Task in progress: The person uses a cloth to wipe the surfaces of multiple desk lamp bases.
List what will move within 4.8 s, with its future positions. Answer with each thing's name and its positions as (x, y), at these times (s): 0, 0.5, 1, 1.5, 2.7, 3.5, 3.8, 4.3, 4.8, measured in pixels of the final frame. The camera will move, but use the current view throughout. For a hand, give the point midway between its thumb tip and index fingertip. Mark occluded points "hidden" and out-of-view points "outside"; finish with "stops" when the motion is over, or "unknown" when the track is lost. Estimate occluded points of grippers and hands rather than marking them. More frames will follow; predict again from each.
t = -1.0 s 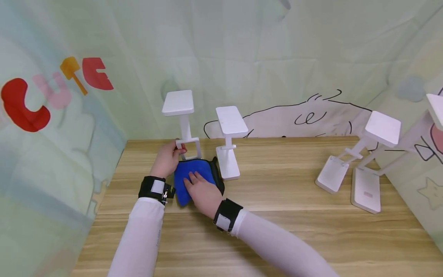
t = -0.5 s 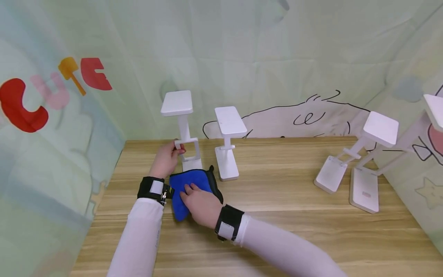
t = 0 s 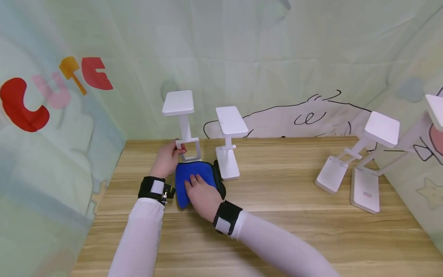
blue cloth with black trim: (197, 179) (192, 186) (197, 181) (192, 183) (194, 174) (192, 175) (197, 181) (198, 189) (215, 178)
left hand: (189, 149) (189, 149) (189, 149) (189, 149) (188, 149) (189, 149) (189, 149) (190, 148) (194, 169)
right hand: (195, 187) (188, 196) (195, 189) (189, 192) (192, 183) (189, 187) (196, 190) (202, 196) (228, 177)

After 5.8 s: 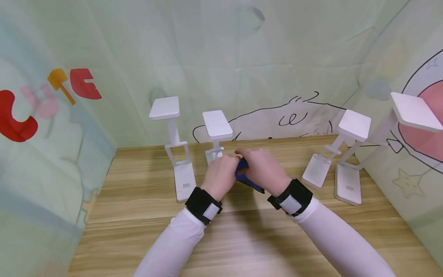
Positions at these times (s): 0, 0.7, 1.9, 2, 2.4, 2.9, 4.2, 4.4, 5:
short white folding desk lamp: (334, 149) (334, 149) (324, 148) (316, 148) (276, 144) (254, 146) stops
left hand: (240, 167) (236, 166) (236, 164) (235, 164) (234, 166) (233, 166) (248, 150) (250, 144) (256, 146)
right hand: (241, 162) (300, 162) (322, 154) (314, 153) (278, 151) (258, 151) (265, 165) (256, 181) (253, 176)

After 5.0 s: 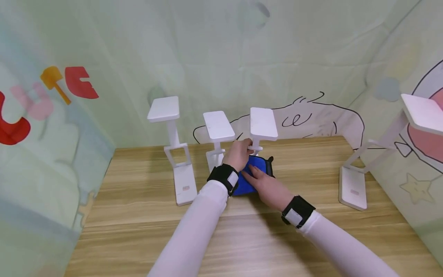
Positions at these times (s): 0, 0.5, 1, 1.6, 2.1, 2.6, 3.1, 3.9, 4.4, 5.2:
right hand: (255, 179) (255, 185) (257, 177) (255, 176) (252, 186) (254, 176) (258, 188) (252, 176) (262, 180) (249, 181)

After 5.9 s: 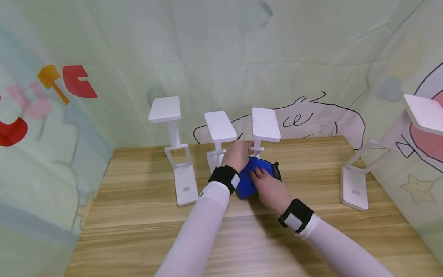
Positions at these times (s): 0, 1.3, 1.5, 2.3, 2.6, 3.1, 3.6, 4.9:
blue cloth with black trim: (255, 175) (257, 182) (252, 186) (255, 174) (254, 183) (253, 173) (256, 180) (256, 178)
left hand: (258, 148) (259, 149) (258, 148) (259, 150) (259, 149) (258, 149) (259, 149) (256, 166)
right hand: (260, 179) (261, 186) (257, 190) (256, 178) (256, 187) (256, 176) (262, 185) (271, 174)

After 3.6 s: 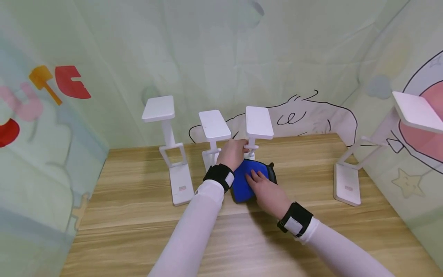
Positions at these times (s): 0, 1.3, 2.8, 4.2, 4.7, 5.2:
blue cloth with black trim: (251, 178) (251, 176) (261, 170) (260, 170) stops
tall white folding desk lamp: (377, 139) (377, 139) (377, 139) (375, 140) (353, 137) (310, 133)
left hand: (253, 147) (251, 164) (253, 160) (253, 160) (251, 161) (250, 163)
right hand: (257, 183) (265, 172) (283, 153) (372, 160) (348, 156) (310, 150)

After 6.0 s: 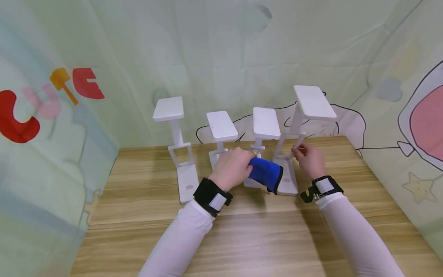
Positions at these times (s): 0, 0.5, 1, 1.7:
blue cloth with black trim: (264, 172) (279, 176) (287, 178) (289, 173)
left hand: (258, 163) (270, 166) (283, 168) (292, 144)
right hand: (297, 148) (300, 153) (280, 169) (299, 168)

